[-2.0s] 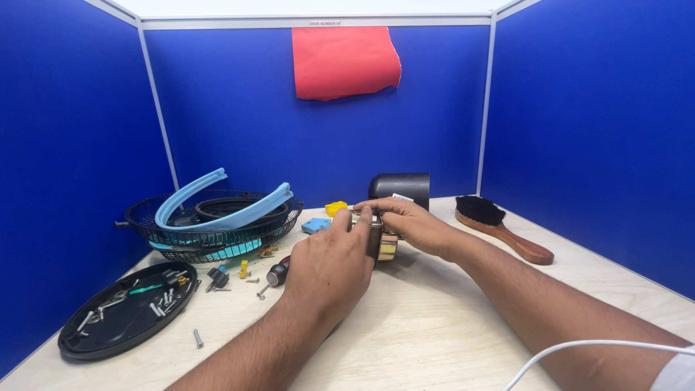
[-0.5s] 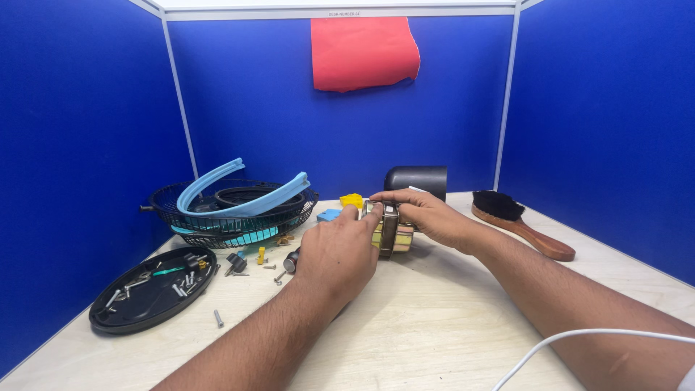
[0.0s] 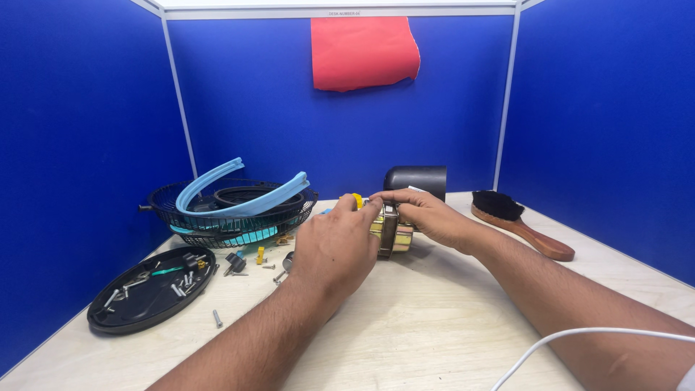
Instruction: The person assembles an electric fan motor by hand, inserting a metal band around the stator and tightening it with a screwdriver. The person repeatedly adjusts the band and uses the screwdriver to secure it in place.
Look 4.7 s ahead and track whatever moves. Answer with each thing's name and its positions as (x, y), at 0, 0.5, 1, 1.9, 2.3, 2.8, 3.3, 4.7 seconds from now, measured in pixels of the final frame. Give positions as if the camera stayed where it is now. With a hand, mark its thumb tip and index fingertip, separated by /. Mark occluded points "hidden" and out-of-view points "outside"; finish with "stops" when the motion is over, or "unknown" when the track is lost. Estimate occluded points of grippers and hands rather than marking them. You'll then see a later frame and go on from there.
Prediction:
left hand: (366, 239)/(372, 208) (365, 234)/(368, 201) (452, 316)/(411, 303) (300, 271)/(303, 263) (350, 229)/(347, 208) (363, 241)/(352, 213) (367, 242)/(357, 215) (235, 292)/(237, 282)
right hand: (401, 212)/(374, 201) (401, 212)/(373, 200) (401, 213)/(371, 200) (401, 214)/(373, 200) (395, 215)/(389, 193) (395, 234)/(391, 198) (385, 228)/(382, 215) (389, 247)/(376, 187)

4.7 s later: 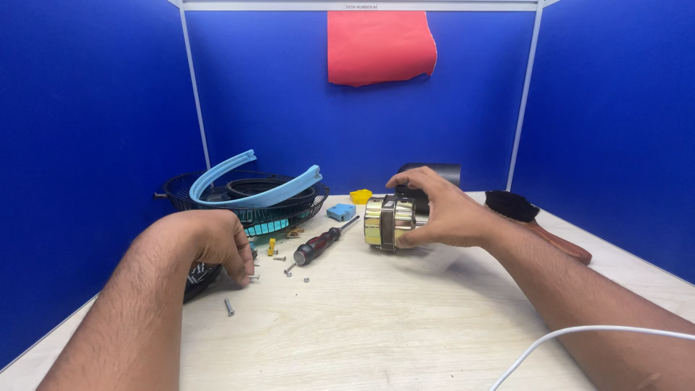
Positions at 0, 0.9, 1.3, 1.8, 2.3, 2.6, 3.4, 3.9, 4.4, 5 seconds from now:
brass-colored metal fan motor: (390, 223) (407, 220) (412, 221) (410, 219) (402, 217) (398, 222) (398, 218) (401, 220) (371, 220) (368, 219)
screwdriver with red and black handle: (325, 240) (330, 232) (329, 230) (347, 190) (330, 185) (347, 189) (470, 193) (469, 200) (455, 198) (442, 203)
silver screw: (253, 278) (236, 273) stops
left hand: (248, 285)/(250, 276) (341, 253)/(337, 218) (330, 231)/(338, 221) (347, 194)/(335, 180) (344, 198)/(334, 180) (353, 184)/(346, 180) (388, 235)/(369, 178) (420, 238)/(404, 186) (384, 235)/(373, 189) (380, 235)/(363, 189)
right hand: (402, 244)/(389, 184) (406, 206)/(425, 190) (397, 230)/(414, 191) (406, 218)/(401, 187) (410, 235)/(401, 192) (389, 195)/(386, 176) (459, 183)/(467, 201) (463, 192)/(470, 205) (455, 198)/(455, 200) (440, 203)/(441, 203)

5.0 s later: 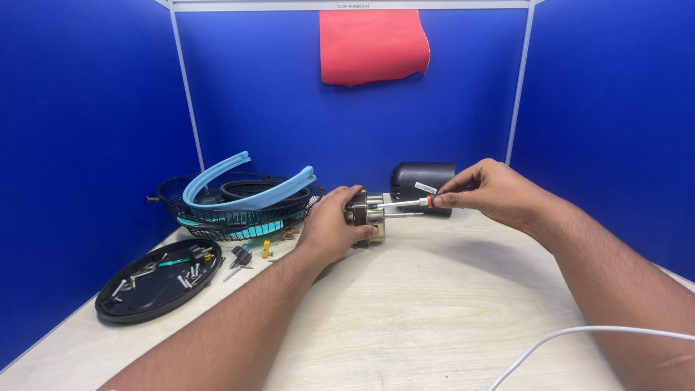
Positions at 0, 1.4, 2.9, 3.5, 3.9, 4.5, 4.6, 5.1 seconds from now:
screwdriver with red and black handle: (439, 201) (438, 200) (436, 202) (437, 207) (437, 209) (437, 208) (437, 208) (437, 220)
right hand: (437, 201)/(437, 202) (437, 201)/(436, 202) (445, 216)/(441, 199) (444, 196)/(451, 219) (444, 227)/(455, 210) (443, 212)/(449, 213) (442, 209)/(448, 214) (446, 209)/(448, 230)

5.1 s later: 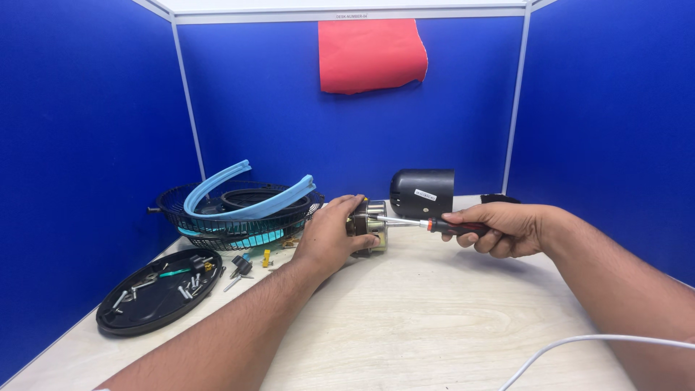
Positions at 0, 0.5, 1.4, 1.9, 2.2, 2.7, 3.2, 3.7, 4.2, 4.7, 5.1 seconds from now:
brass-colored metal fan motor: (366, 227) (367, 227) (369, 227) (369, 227) (368, 227) (370, 226) (378, 233) (372, 225) (416, 221) stops
screwdriver with red and black handle: (439, 226) (437, 214) (441, 221) (438, 215) (439, 212) (456, 216) (389, 167) (342, 176) (355, 198) (355, 209) (356, 211)
left hand: (377, 242)/(361, 198) (377, 243)/(361, 199) (379, 242)/(363, 200) (380, 242)/(364, 201) (378, 242)/(363, 200) (373, 246)/(369, 195) (399, 191)/(387, 167) (345, 184)/(343, 174) (357, 206)/(346, 206) (359, 216)/(345, 213) (363, 216)/(348, 216)
right hand: (448, 216)/(450, 237) (444, 223)/(447, 215) (443, 210)/(456, 234) (438, 217)/(443, 222) (436, 218)/(442, 215) (455, 232)/(469, 225) (396, 162)/(383, 186) (388, 245)/(376, 201) (400, 223)/(424, 203) (401, 220)/(421, 193) (401, 221)/(420, 194)

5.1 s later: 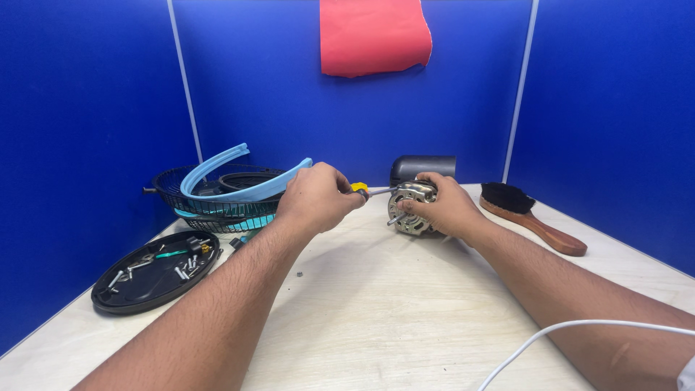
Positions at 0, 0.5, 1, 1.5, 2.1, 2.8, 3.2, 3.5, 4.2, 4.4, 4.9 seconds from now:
screwdriver with red and black handle: (354, 195) (354, 196) (353, 192) (361, 210) (358, 188) (354, 199) stops
left hand: (361, 201)/(346, 200) (361, 200)/(347, 200) (355, 206)/(344, 199) (364, 198)/(370, 222) (364, 197)/(351, 196) (356, 211)/(343, 205) (359, 212)/(344, 200) (357, 194)/(341, 211) (366, 198)/(344, 209) (354, 208)/(345, 197) (358, 208)/(348, 189)

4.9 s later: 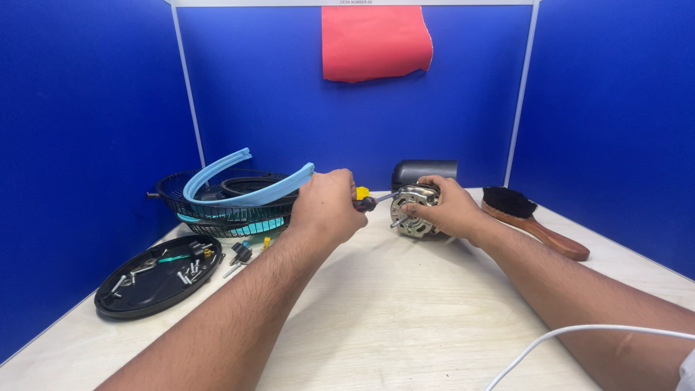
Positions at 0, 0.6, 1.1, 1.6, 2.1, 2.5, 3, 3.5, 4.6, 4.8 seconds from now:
brass-colored metal fan motor: (417, 211) (417, 212) (417, 213) (417, 219) (412, 220) (410, 223) (398, 227) stops
screwdriver with red and black handle: (359, 205) (363, 199) (363, 202) (346, 210) (348, 227) hidden hidden hidden hidden hidden
left hand: (361, 214)/(350, 196) (371, 206)/(348, 205) (370, 210)/(351, 203) (342, 224)/(335, 204) (347, 240)/(342, 211) (378, 208)/(371, 184) (398, 218)/(392, 197) (389, 201)/(387, 197) (396, 212)/(390, 197) (393, 212)/(389, 198)
right hand: (402, 211)/(418, 186) (403, 212)/(419, 187) (404, 212)/(419, 187) (416, 217)/(400, 192) (393, 218)/(397, 198) (410, 236)/(392, 193) (405, 242)/(381, 202) stops

